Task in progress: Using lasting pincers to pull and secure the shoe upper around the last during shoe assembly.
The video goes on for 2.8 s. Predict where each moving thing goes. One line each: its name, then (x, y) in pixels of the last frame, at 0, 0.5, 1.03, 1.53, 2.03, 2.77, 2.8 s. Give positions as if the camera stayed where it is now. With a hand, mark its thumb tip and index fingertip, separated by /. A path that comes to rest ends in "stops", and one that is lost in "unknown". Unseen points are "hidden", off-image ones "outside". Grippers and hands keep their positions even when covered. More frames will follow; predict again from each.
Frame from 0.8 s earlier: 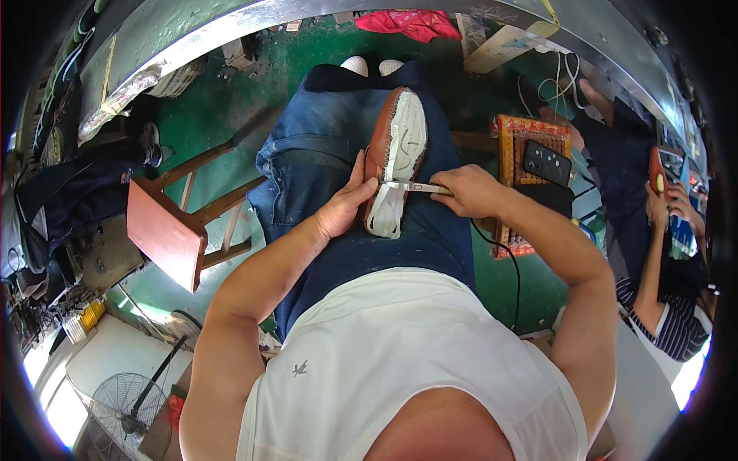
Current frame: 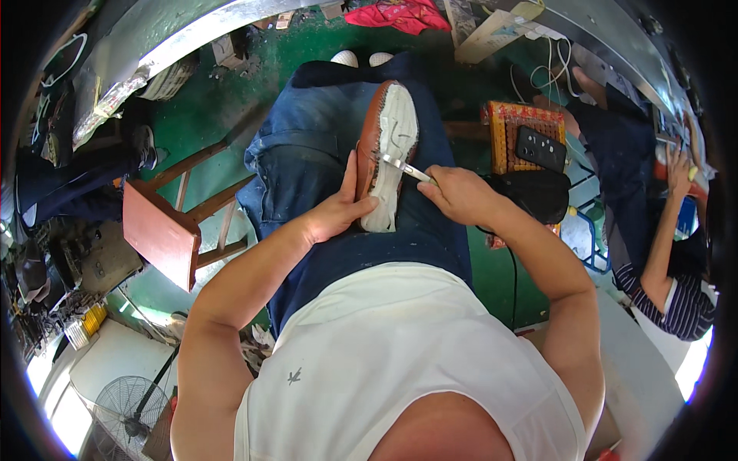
brown leather shoe on a last: (386, 154) (372, 144) hidden outside stops
metal lasting pincers: (413, 172) (438, 129) outside outside (589, 19) (573, 3) (575, 3)
left hand: (379, 195)/(354, 148) (357, 180)/(347, 138) unknown
right hand: (421, 186)/(436, 186) (454, 156)/(457, 153) (579, 5)/(593, 10) (579, 9)/(593, 13) (590, 30)/(601, 29) (577, 16)/(590, 17) (577, 14)/(590, 15)

